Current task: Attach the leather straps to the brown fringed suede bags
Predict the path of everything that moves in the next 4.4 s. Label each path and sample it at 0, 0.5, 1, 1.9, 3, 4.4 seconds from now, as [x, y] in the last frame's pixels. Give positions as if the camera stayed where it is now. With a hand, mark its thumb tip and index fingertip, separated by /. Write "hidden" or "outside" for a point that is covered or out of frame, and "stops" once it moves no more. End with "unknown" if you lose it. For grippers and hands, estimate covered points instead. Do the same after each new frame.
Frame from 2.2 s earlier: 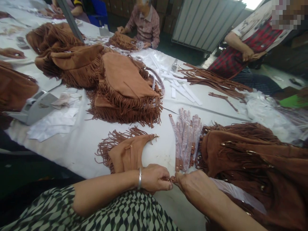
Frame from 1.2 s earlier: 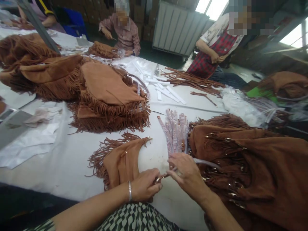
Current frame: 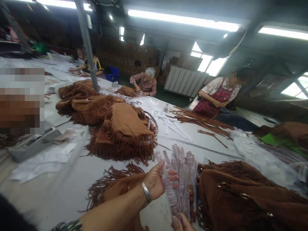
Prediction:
brown fringed suede bag: [119, 191] [119, 191] [119, 191] [140, 188] [135, 219] outside
plastic-wrapped brown leather strap: [169, 188] [164, 182] [169, 183] [172, 182] [179, 200] outside
left hand: [164, 159]/[170, 166] [164, 154]/[164, 166] [177, 189]/[176, 203] [156, 162]/[155, 164] [162, 200]/[156, 193] [163, 221]/[163, 208]

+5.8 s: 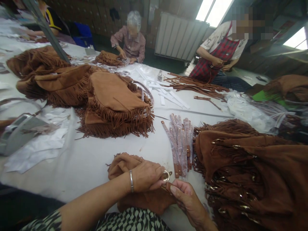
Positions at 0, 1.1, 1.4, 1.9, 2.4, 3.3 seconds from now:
plastic-wrapped brown leather strap: [178, 196] [171, 186] [170, 186] [169, 186] [169, 187] [173, 187]
left hand: [163, 182]/[161, 175] [163, 176]/[159, 171] [164, 179]/[160, 172] [163, 179]/[160, 173] [163, 181]/[160, 174] [167, 191]/[161, 180]

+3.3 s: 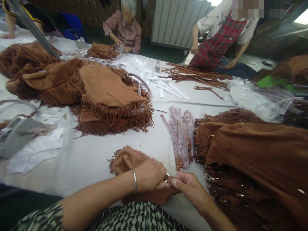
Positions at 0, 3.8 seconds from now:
brown fringed suede bag: [140, 191] [183, 161]
plastic-wrapped brown leather strap: [173, 182] [290, 178]
right hand: [173, 178]/[179, 186] [183, 164]/[175, 155]

